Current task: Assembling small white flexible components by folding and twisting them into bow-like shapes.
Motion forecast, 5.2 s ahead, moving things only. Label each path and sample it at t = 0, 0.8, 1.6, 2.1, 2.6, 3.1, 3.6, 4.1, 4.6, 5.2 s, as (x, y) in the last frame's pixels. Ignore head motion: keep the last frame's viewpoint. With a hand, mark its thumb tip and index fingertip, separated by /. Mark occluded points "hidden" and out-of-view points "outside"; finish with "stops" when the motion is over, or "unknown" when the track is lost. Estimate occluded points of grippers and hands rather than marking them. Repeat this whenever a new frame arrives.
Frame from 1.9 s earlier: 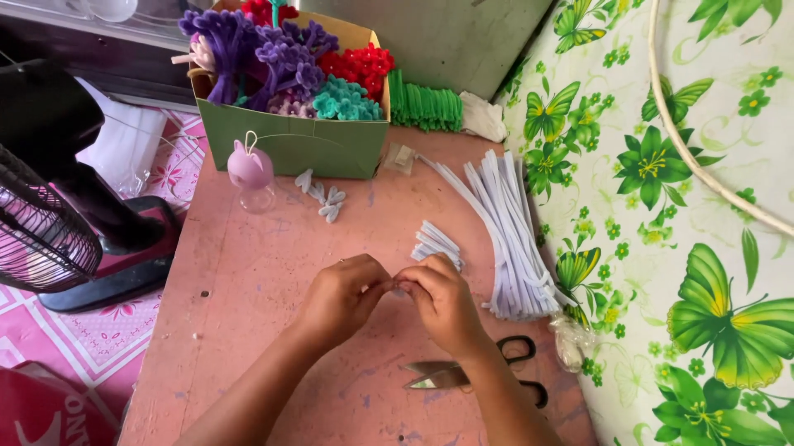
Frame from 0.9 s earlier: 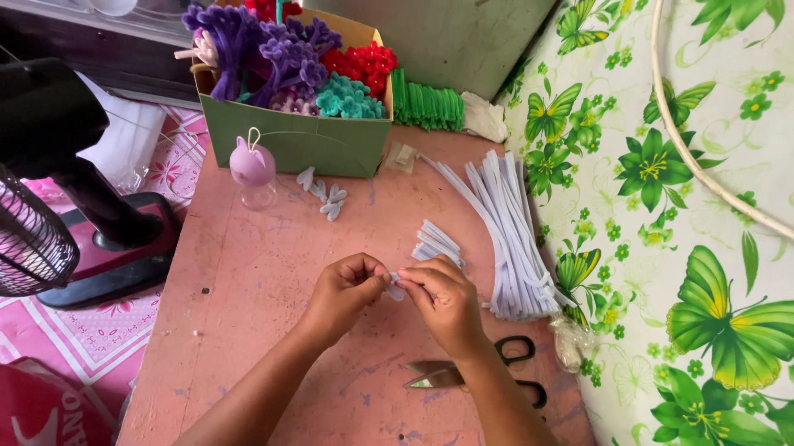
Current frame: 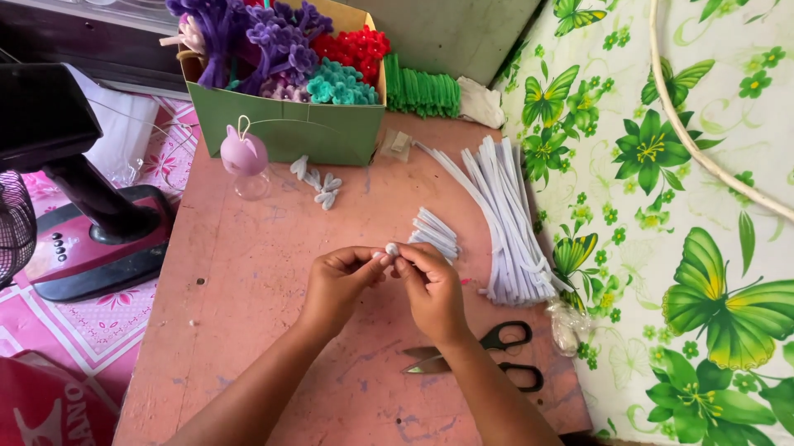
white pipe cleaner piece: (391, 251) (374, 248) (368, 238) (348, 222) (329, 207) stops
white pipe cleaner piece: hidden hidden hidden (452, 235) (378, 238) (373, 257) (392, 258) (412, 261) (391, 235) (408, 260)
left hand: (391, 257)/(387, 257) (382, 250)/(384, 261) (375, 248)/(373, 245) (369, 253)/(341, 201) (389, 256)/(383, 238) (359, 235)/(365, 236) (398, 277)/(389, 275) (397, 287)/(392, 281) (382, 257)/(388, 260) (390, 273)/(386, 263)
right hand: (399, 256)/(390, 250) (386, 262)/(387, 253) (405, 256)/(401, 245) (447, 236)/(451, 230) (391, 266)/(397, 253) (381, 275)/(379, 252) (403, 256)/(406, 239) (427, 245)/(432, 237) (403, 262)/(400, 258) (388, 277)/(393, 269)

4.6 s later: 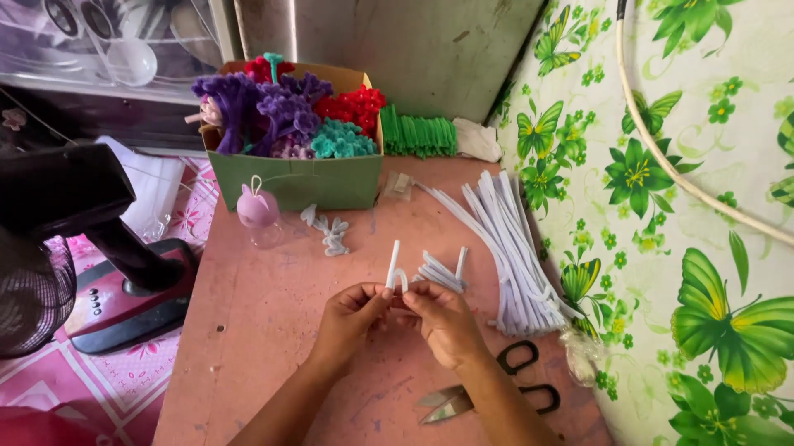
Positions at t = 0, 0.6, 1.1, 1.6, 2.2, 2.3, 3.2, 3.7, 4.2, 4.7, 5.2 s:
white pipe cleaner piece: (396, 273) (413, 296) (407, 291) (401, 298) (396, 282) (402, 292) (406, 293) (405, 289) (408, 291) (404, 304) (403, 307)
left hand: (388, 294)/(394, 297) (396, 309)/(393, 299) (393, 303)/(394, 306) (388, 309)/(393, 318) (377, 294)/(381, 296) (385, 302)/(388, 310) (390, 299)/(388, 303) stops
right hand: (408, 298)/(406, 293) (394, 313)/(398, 305) (402, 303)/(416, 289) (398, 305)/(394, 307) (412, 297)/(415, 283) (405, 304)/(401, 295) (392, 304)/(400, 293) (401, 298)/(405, 288) (411, 290)/(416, 281) (410, 301)/(398, 293) (414, 302)/(403, 298)

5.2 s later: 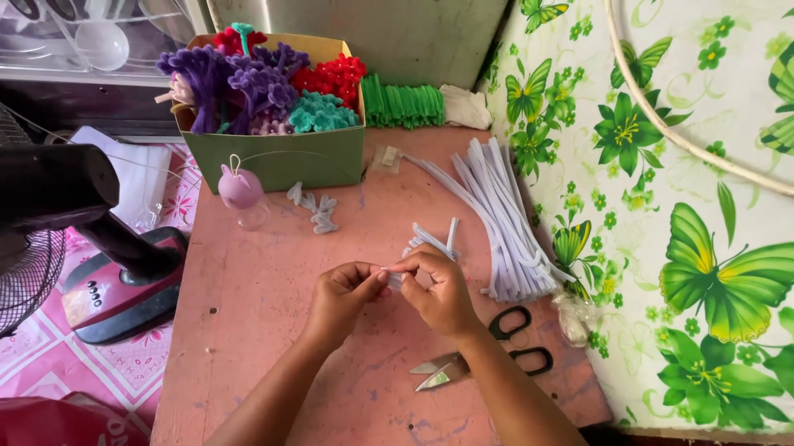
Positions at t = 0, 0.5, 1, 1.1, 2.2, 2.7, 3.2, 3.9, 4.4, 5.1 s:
white pipe cleaner piece: (393, 280) (383, 279) (388, 283) (395, 283) (389, 281) (387, 276) (383, 261) (379, 264) stops
left hand: (387, 274)/(385, 277) (371, 269)/(371, 274) (385, 277)/(386, 276) (390, 279)/(393, 285) (387, 277)/(385, 272) (379, 274)/(378, 282) (372, 266)/(371, 264) (385, 270)/(383, 271) (379, 264)/(381, 270) (383, 268)/(385, 278)
right hand: (403, 274)/(392, 271) (391, 278)/(384, 270) (383, 274)/(389, 277) (395, 277)/(397, 282) (389, 277)/(388, 271) (390, 275)/(388, 267) (395, 268)/(396, 251) (393, 265)/(383, 258) (383, 271)/(381, 262) (388, 273)/(390, 275)

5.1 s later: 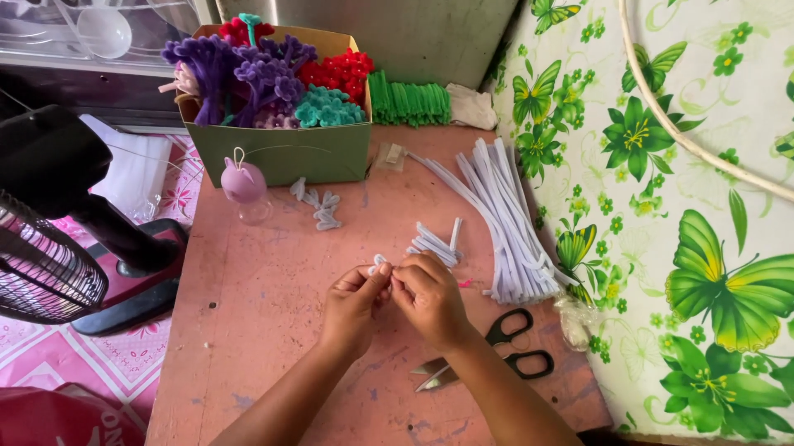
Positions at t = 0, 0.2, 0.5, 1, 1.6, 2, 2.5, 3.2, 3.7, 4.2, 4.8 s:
white pipe cleaner piece: (377, 264) (383, 258) (377, 260) (294, 232) stops
white pipe cleaner piece: (455, 234) (455, 234) (455, 234) (455, 228) (381, 247) (403, 267) (412, 265) (393, 253) (400, 264) (398, 269) (410, 271)
left hand: (385, 267)/(387, 277) (395, 270)/(390, 262) (384, 266)/(379, 254) (336, 245)/(313, 214) (392, 265)/(391, 255) (403, 287)/(401, 282) (398, 289)/(398, 291) (382, 272)/(381, 277) (381, 276)/(377, 282) (377, 281)/(378, 291) (383, 276)/(383, 277)
right hand: (391, 272)/(392, 274) (399, 263)/(397, 261) (395, 265)/(390, 258) (445, 246)/(444, 237) (386, 277)/(392, 258) (401, 262)/(403, 247) (424, 247)/(436, 242) (384, 278)/(393, 274) (385, 277)/(395, 274) (389, 280)/(385, 280) (392, 278)/(390, 278)

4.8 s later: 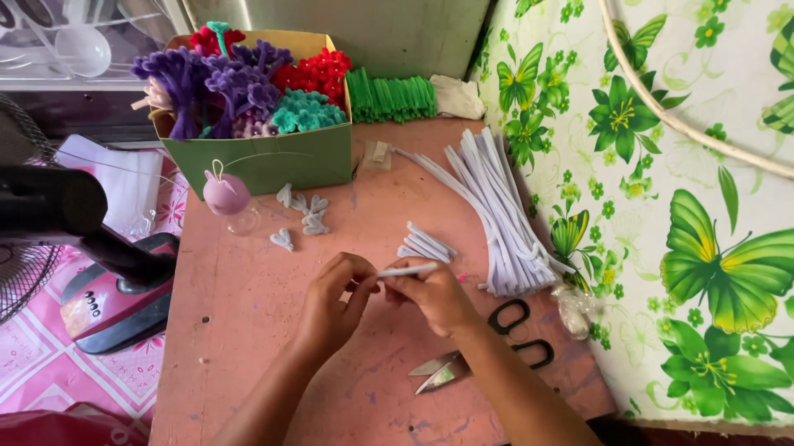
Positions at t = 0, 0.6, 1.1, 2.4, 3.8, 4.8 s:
white pipe cleaner piece: (399, 271) (393, 268) (385, 265) (391, 264) (383, 296) (386, 291)
left hand: (375, 277)/(375, 278) (373, 275)/(373, 275) (372, 272)/(369, 278) (378, 276)/(376, 277) (370, 289)/(368, 294) (374, 283)/(373, 288)
right hand: (384, 278)/(383, 278) (379, 273)/(380, 287) (370, 284)/(378, 267) (394, 261)/(400, 248) (381, 285)/(380, 288) (386, 277)/(384, 277)

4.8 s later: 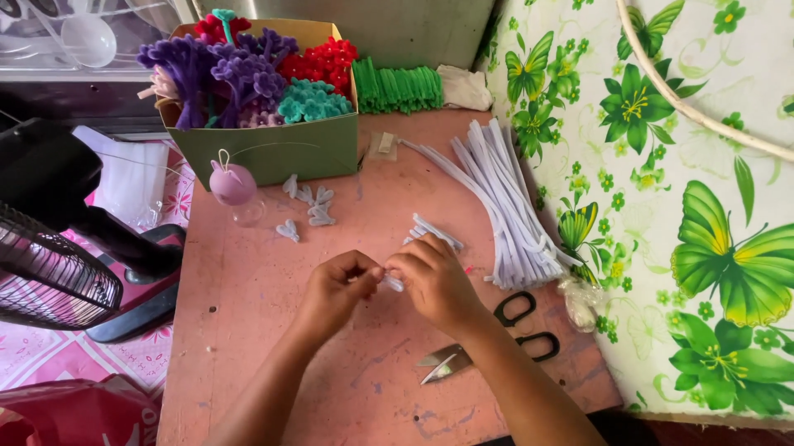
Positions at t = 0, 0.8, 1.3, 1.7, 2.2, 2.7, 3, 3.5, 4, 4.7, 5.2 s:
white pipe cleaner piece: (392, 281) (388, 266) (378, 246) (385, 253) (375, 260) (363, 255) (362, 255) (374, 251) (312, 228) stops
white pipe cleaner piece: hidden hidden hidden hidden hidden hidden hidden hidden (451, 236) (381, 243) (389, 259)
left hand: (379, 274)/(378, 279) (378, 269)/(380, 274) (370, 257)/(369, 256) (387, 271)/(378, 267) (383, 261)/(383, 268) (369, 254)/(371, 268) (370, 254)/(369, 268) (380, 259)/(376, 251) (314, 240)/(289, 205) (393, 273)/(385, 254) (396, 277)/(394, 276)
right hand: (392, 267)/(389, 268) (388, 265)/(387, 257) (399, 252)/(396, 241) (389, 259)/(389, 251) (387, 261)/(387, 256) (379, 265)/(378, 254) (380, 261)/(380, 261) (390, 255)/(389, 251) (453, 235)/(451, 227) (391, 267)/(391, 257) (393, 264)/(397, 241)

